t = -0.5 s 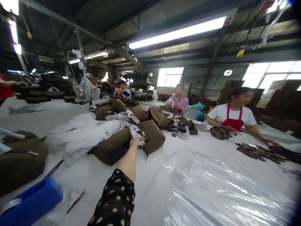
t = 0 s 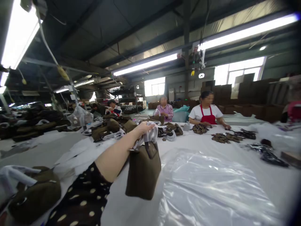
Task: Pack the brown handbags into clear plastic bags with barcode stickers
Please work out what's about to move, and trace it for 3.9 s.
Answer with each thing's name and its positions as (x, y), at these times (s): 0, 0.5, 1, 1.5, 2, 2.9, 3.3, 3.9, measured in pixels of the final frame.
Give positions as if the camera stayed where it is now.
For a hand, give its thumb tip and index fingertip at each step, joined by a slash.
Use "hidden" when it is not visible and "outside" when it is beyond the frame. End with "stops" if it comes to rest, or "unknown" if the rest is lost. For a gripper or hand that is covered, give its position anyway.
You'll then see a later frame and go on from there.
brown handbag with white-wrapped handles: (143, 168) hidden hidden hidden hidden outside hidden outside

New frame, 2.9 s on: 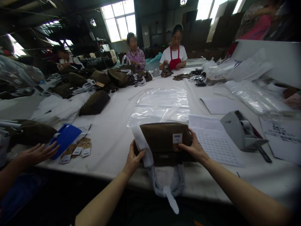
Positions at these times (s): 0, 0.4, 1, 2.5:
brown handbag with white-wrapped handles: (164, 143) (166, 153) (165, 141) (164, 129)
left hand: (144, 149)/(136, 139) (145, 150)/(136, 141) (151, 137)/(151, 129) (147, 101)/(145, 102)
right hand: (181, 144)/(189, 128) (186, 148)/(193, 136) (175, 139)/(174, 125) (182, 102)/(182, 103)

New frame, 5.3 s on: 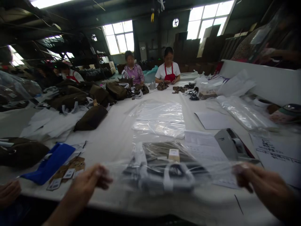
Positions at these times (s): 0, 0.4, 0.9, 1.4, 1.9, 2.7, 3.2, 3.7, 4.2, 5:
brown handbag with white-wrapped handles: (166, 164) (164, 152) (164, 155) (164, 153) (162, 147) (161, 155) (161, 143) stops
clear plastic bag: (167, 168) (165, 140) (162, 143) (164, 141) (161, 136) (160, 163) (178, 129) stops
left hand: (102, 159)/(104, 163) (103, 119)/(103, 122) (112, 121)/(117, 120) (107, 117)/(110, 113) (127, 121)/(129, 123) (131, 165)/(132, 175) (162, 150)/(164, 150) unknown
right hand: (236, 158)/(239, 171) (230, 113)/(228, 112) (213, 119)/(212, 119) (237, 119)/(235, 108) (198, 121)/(196, 124) (192, 172)/(194, 182) (223, 170)/(217, 171) (219, 164)/(215, 166) (199, 142)/(197, 140) (202, 145)/(200, 145)

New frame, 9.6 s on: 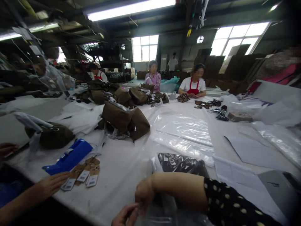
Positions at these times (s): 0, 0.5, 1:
brown handbag with white-wrapped handles: (181, 169) (180, 175) (187, 180)
clear plastic bag: (176, 185) (180, 173) (185, 179)
right hand: (141, 214)/(144, 205) (250, 166)/(236, 171) (270, 186)/(255, 177)

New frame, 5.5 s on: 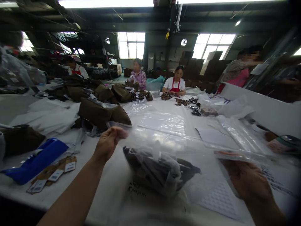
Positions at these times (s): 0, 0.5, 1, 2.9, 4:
brown handbag with white-wrapped handles: (160, 171) (161, 138) (159, 157) stops
clear plastic bag: (165, 160) (165, 140) (160, 176) (160, 181) (159, 187)
left hand: (118, 125)/(122, 129) (123, 132)/(126, 138) (131, 211)/(137, 199) outside (114, 222)/(120, 218)
right hand: (228, 153)/(224, 151) (215, 138)/(213, 143) (221, 191)/(208, 189) unknown

